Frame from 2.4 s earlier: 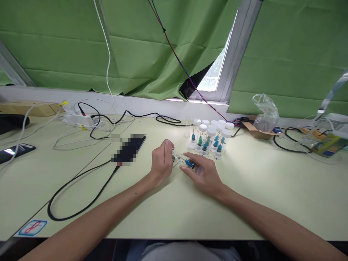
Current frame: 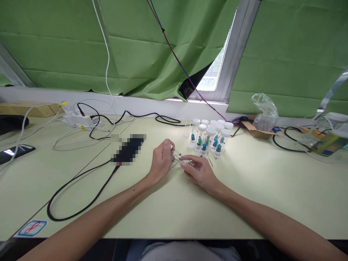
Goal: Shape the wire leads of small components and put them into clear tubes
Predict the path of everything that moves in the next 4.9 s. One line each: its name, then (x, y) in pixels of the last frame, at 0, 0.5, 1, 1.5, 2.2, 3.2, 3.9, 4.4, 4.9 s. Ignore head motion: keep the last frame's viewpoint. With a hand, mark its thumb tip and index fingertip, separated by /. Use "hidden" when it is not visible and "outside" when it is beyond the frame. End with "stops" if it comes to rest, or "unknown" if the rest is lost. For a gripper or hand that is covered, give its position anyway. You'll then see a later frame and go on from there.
clear tube with blue component: (183, 159) (183, 159) (186, 153) (180, 145) (182, 134) (185, 133) stops
white tube cap: hidden hidden (175, 140) (172, 129) (182, 123) (186, 122) stops
empty clear tube: (187, 129) (187, 129) (187, 129) (187, 129) (187, 129) hidden hidden (164, 124) (162, 140)
left hand: (168, 140)/(174, 151) (171, 139)/(175, 151) (186, 148)/(179, 137) (182, 135)/(173, 128) (185, 131)/(183, 121) (179, 124)/(179, 124) (190, 132)/(186, 128) (170, 127)/(166, 124) (171, 145)/(166, 144)
right hand: (181, 164)/(178, 162) (182, 162)/(179, 161) (184, 158)/(184, 154) (183, 159)/(183, 153) (185, 165)/(186, 170) (184, 168)/(184, 173) (183, 169)/(184, 175) (184, 168)/(183, 174) (191, 157)/(189, 162)

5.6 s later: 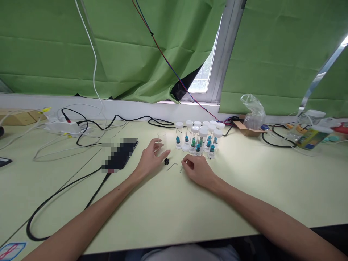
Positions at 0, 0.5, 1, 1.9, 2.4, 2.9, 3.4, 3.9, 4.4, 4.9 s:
clear tube with blue component: (179, 136) (179, 136) (179, 136) (179, 136) (179, 136) (179, 136) (178, 135) (190, 141) (194, 157) (198, 155)
left hand: (170, 151)/(163, 142) (171, 160)/(168, 161) (170, 163)/(170, 165) (174, 166)/(177, 165) (176, 168)/(179, 168) (164, 126)/(165, 121) (179, 130)/(178, 128) (193, 131)/(185, 130) (189, 141)/(184, 152) (177, 153)/(172, 162)
right hand: (185, 163)/(183, 167) (184, 167)/(180, 167) (195, 158)/(192, 155) (194, 161)/(194, 160) (191, 159)/(190, 160) (183, 126)/(183, 126) (184, 118)/(181, 115) (178, 149)/(178, 147) (189, 165)/(190, 163) (195, 158)/(194, 155)

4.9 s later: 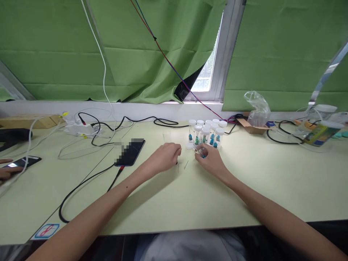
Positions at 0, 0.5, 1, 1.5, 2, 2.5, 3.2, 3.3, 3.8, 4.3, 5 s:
clear tube with blue component: (201, 152) (200, 154) (199, 155) (199, 155) (200, 155) (201, 156) (202, 156) (202, 156) (202, 157) (198, 154) (194, 155)
left hand: (180, 150)/(176, 159) (182, 158)/(178, 164) (182, 139)/(181, 145) (192, 143)/(191, 149) (205, 133)/(195, 145) (205, 137)/(198, 148) (202, 140)/(200, 149) (201, 141)/(200, 150) (198, 145)/(198, 151) (193, 139)/(194, 150) (186, 143)/(189, 152)
right hand: (198, 155)/(197, 152) (196, 157)/(194, 154) (194, 159)/(194, 156) (194, 159)/(194, 158) (194, 158)/(194, 156) (195, 157)/(198, 157) (197, 158)/(198, 157) (197, 159)/(197, 157) (198, 159)/(196, 157) (198, 159)/(195, 157) (196, 162)/(194, 160)

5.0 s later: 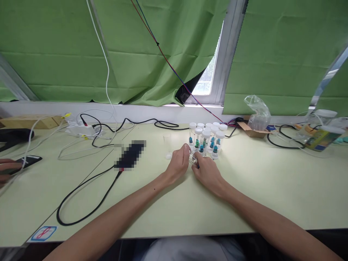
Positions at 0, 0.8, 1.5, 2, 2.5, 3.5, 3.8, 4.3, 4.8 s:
clear tube with blue component: (195, 159) (194, 159) (197, 163) (196, 161) (184, 140) stops
white tube cap: hidden hidden (191, 148) (191, 146) (185, 129) stops
small black round component: (175, 164) (175, 164) (175, 164) (175, 164) (175, 164) (175, 164) (177, 164) (180, 163) (185, 164)
left hand: (187, 146)/(190, 155) (189, 145)/(189, 156) (189, 142)/(195, 146) (197, 149)/(196, 142) (188, 132)/(187, 129) (193, 130)/(193, 132) (184, 155)/(177, 163) (185, 163)/(182, 167) (188, 166)/(190, 166)
right hand: (197, 166)/(194, 164) (197, 166)/(195, 165) (192, 169)/(190, 164) (188, 165)/(187, 165) (192, 162)/(190, 155) (200, 155)/(196, 154) (202, 152)/(202, 159) (205, 144)/(212, 156) (203, 151)/(208, 161)

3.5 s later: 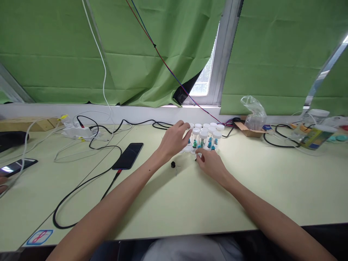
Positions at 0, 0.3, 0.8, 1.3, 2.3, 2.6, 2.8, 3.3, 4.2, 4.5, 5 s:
small black round component: (173, 165) (175, 165) (178, 164) (184, 165) (186, 164) (186, 163) (186, 163) (185, 163) (188, 165) stops
straight metal pin: hidden hidden (206, 163) hidden hidden hidden (203, 168) (192, 157) (191, 159) (191, 160) hidden
left hand: (191, 131)/(191, 133) (182, 156)/(176, 164) (184, 164)/(180, 168) (186, 167)/(188, 167) (188, 167)/(188, 168) (188, 165)/(187, 166) (187, 165)/(187, 166) (187, 166)/(187, 165) (192, 168)/(192, 169) stops
right hand: (199, 156)/(195, 155) (200, 153)/(200, 159) (203, 145)/(210, 157) (201, 152)/(206, 161) (212, 164)/(210, 167) (211, 168)/(209, 169) (207, 169)/(206, 170) (193, 162)/(195, 164) (191, 157)/(193, 159) stops

